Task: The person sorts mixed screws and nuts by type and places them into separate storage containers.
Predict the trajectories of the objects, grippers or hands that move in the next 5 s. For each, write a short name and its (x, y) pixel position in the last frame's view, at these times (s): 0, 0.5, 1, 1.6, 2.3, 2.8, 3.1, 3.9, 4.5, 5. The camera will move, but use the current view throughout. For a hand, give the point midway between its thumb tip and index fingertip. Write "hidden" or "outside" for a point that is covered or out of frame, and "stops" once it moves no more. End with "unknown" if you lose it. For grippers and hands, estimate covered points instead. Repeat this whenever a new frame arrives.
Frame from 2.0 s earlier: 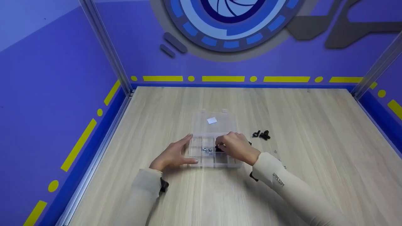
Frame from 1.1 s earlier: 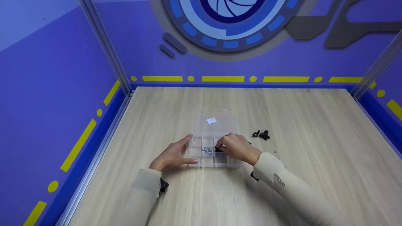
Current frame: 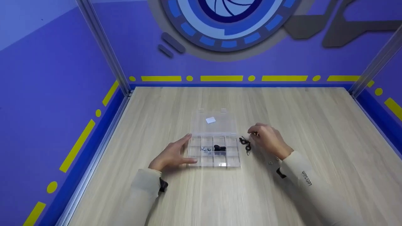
black wing nut: hidden (261, 135) (262, 135) (261, 135) (262, 135) (260, 134) (259, 133) (229, 139) (225, 142) (223, 143)
right hand: (252, 137) (259, 138) (260, 138) (260, 138) (261, 139) (259, 136) (256, 137) (228, 143) (224, 146) (223, 148)

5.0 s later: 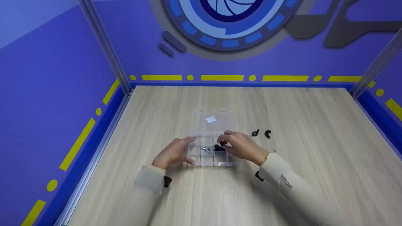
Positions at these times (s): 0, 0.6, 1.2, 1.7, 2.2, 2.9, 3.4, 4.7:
right hand: (223, 147) (224, 148) (223, 148) (223, 149) (224, 149) (230, 142) (256, 135) (270, 136)

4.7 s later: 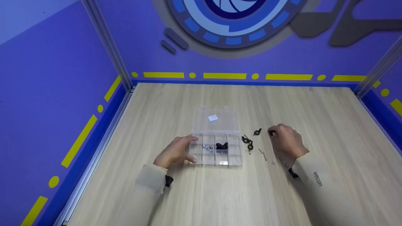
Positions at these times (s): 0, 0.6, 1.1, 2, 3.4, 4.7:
black wing nut: (271, 132) (271, 132) (273, 133) (266, 127) (233, 129) (198, 136)
right hand: (272, 135) (271, 135) (274, 138) (271, 128) (237, 130) (204, 135)

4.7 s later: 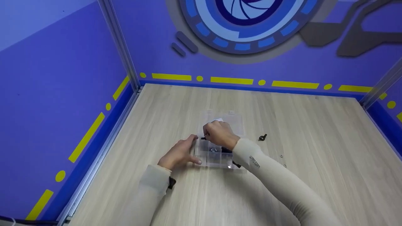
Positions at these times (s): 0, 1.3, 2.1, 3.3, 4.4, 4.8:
right hand: (210, 138) (209, 141) (227, 128) (259, 140) (261, 139) (263, 137)

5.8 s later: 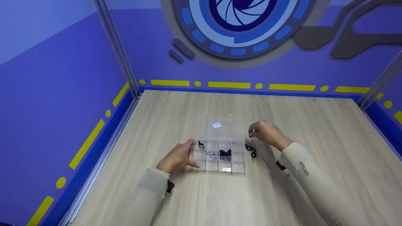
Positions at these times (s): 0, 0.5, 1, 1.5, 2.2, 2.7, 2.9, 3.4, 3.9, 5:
black wing nut: (251, 134) (237, 134) (224, 136) (206, 138) (202, 141) stops
right hand: (251, 136) (240, 137) (226, 137) (211, 141) (207, 145) (206, 147) (205, 148) (205, 149) (221, 138) (249, 148)

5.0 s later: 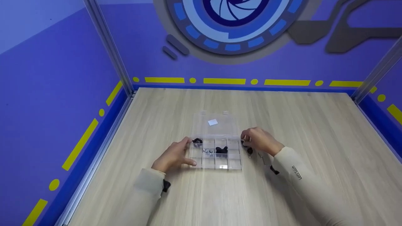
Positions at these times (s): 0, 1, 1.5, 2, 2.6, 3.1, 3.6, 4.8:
black wing nut: (245, 143) (245, 142) (244, 142) (245, 141) (248, 134) (238, 135) (223, 133) (202, 139)
right hand: (245, 144) (245, 147) (244, 147) (244, 146) (247, 140) (238, 138) (224, 136) (202, 136)

